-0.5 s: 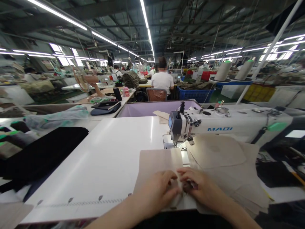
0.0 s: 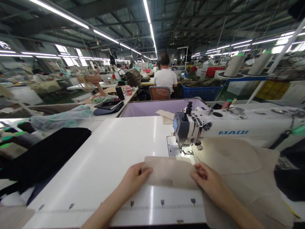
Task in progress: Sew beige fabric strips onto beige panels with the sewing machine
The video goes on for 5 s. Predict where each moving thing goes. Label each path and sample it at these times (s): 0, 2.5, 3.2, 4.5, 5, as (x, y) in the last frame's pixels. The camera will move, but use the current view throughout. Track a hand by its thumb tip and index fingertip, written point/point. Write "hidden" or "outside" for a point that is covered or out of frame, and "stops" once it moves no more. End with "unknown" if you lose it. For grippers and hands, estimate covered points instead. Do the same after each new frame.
beige fabric piece: (171, 172) (171, 177) (170, 176) (175, 154) (175, 153)
small metal thread snips: hidden (200, 181) (199, 178) (186, 177) (186, 174)
left hand: (151, 169)/(149, 178) (145, 168)/(148, 164) (148, 165)/(150, 166) (176, 147)/(175, 143) (176, 145)/(177, 142)
right hand: (191, 173)/(193, 173) (188, 177)/(188, 176) (190, 173)/(189, 180) (192, 179)/(182, 170) (192, 176)/(183, 171)

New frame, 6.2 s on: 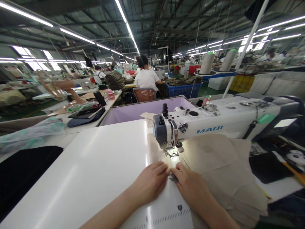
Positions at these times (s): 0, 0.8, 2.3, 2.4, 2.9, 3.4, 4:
beige fabric piece: (159, 155) (155, 142) (148, 173) (146, 173) (144, 170) (143, 154) (141, 154)
small metal thread snips: (173, 177) (173, 168) (175, 182) (176, 183) (175, 184) (170, 165) (171, 178)
left hand: (168, 180)/(173, 176) (163, 162)/(169, 158) (168, 189)/(174, 176) (167, 187)/(174, 175) (169, 187)/(177, 175) (165, 164)/(170, 160) (161, 161)/(164, 151)
right hand: (180, 179)/(171, 173) (176, 170)/(171, 167) (182, 184)/(171, 178) (183, 185)/(172, 179) (181, 183)/(172, 181) (176, 166)/(168, 166) (177, 179)/(168, 173)

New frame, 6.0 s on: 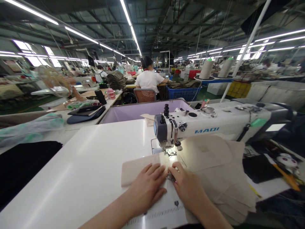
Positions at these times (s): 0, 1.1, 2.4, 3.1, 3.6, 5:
beige fabric piece: (142, 167) (139, 151) (141, 172) (140, 162) (141, 161) (142, 148)
small metal thread snips: (171, 177) (168, 175) (172, 182) (169, 172) stops
left hand: (166, 190)/(171, 175) (160, 162)/(163, 151) (166, 177)/(173, 169) (160, 166)/(170, 159) (159, 166)/(170, 158) (158, 160)/(165, 154)
right hand: (178, 178)/(168, 173) (174, 176)/(167, 172) (177, 184)/(167, 176) (172, 173)/(165, 168) stops

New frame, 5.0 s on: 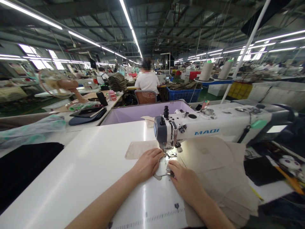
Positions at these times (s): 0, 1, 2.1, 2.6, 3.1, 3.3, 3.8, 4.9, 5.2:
beige fabric piece: (142, 149) (166, 195) (162, 170) (147, 138) stops
beige fabric piece: (207, 155) (207, 155) (208, 156) (202, 156) (174, 182) (160, 200) (149, 194) (141, 204) (144, 191)
small metal thread snips: (170, 173) (172, 178) (191, 168) (197, 169) (185, 219) (191, 228) (181, 212) (177, 215) (184, 196)
left hand: (158, 162)/(166, 155) (163, 176)/(167, 173) (168, 196)/(170, 178) (159, 165)/(156, 151) (149, 185)/(154, 187) (128, 218)/(142, 214) (133, 195)/(136, 200) (116, 227)/(128, 221) (125, 193)/(125, 204)
right hand: (174, 174)/(166, 170) (176, 179)/(166, 170) (192, 170)/(184, 164) (199, 169)/(193, 167) (185, 217)/(179, 221) (191, 222)/(181, 228) (176, 214)/(174, 217) outside/(168, 212) (171, 195)/(169, 179)

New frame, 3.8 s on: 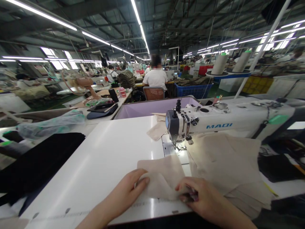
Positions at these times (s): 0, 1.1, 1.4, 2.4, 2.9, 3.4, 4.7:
beige fabric piece: (162, 177) (155, 185) (157, 174) (159, 177) (158, 177) (160, 176) (158, 173)
small metal thread snips: (191, 195) (187, 197) (193, 183) (188, 180) (189, 180) (189, 180) (189, 175)
left hand: (147, 177)/(149, 182) (134, 200)/(143, 197) (140, 176)/(140, 184) (135, 176)/(133, 167) (134, 175)/(135, 168) (136, 173)/(141, 170) (138, 171)/(139, 170)
right hand: (186, 196)/(184, 199) (177, 213)/(178, 195) (181, 181)/(179, 168) (178, 179)/(176, 178) unknown

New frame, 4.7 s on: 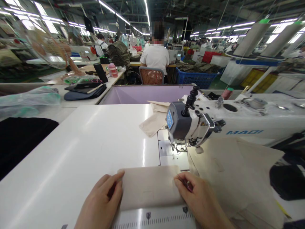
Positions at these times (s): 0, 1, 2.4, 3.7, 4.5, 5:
beige fabric piece: (149, 186) (156, 163) (166, 151) (163, 136) (147, 156) (145, 144)
small metal thread snips: (188, 186) (178, 181) (176, 175) (177, 171) (178, 172) (178, 164)
left hand: (123, 180)/(125, 176) (146, 159)/(147, 154) (167, 142)/(167, 136) (167, 155)/(174, 149) (174, 179)/(179, 168) (169, 155)/(174, 151)
right hand: (176, 179)/(174, 186) (186, 184)/(173, 178) (184, 175)/(174, 173) (183, 173)/(172, 164) (184, 173)/(175, 169) (183, 166)/(175, 162)

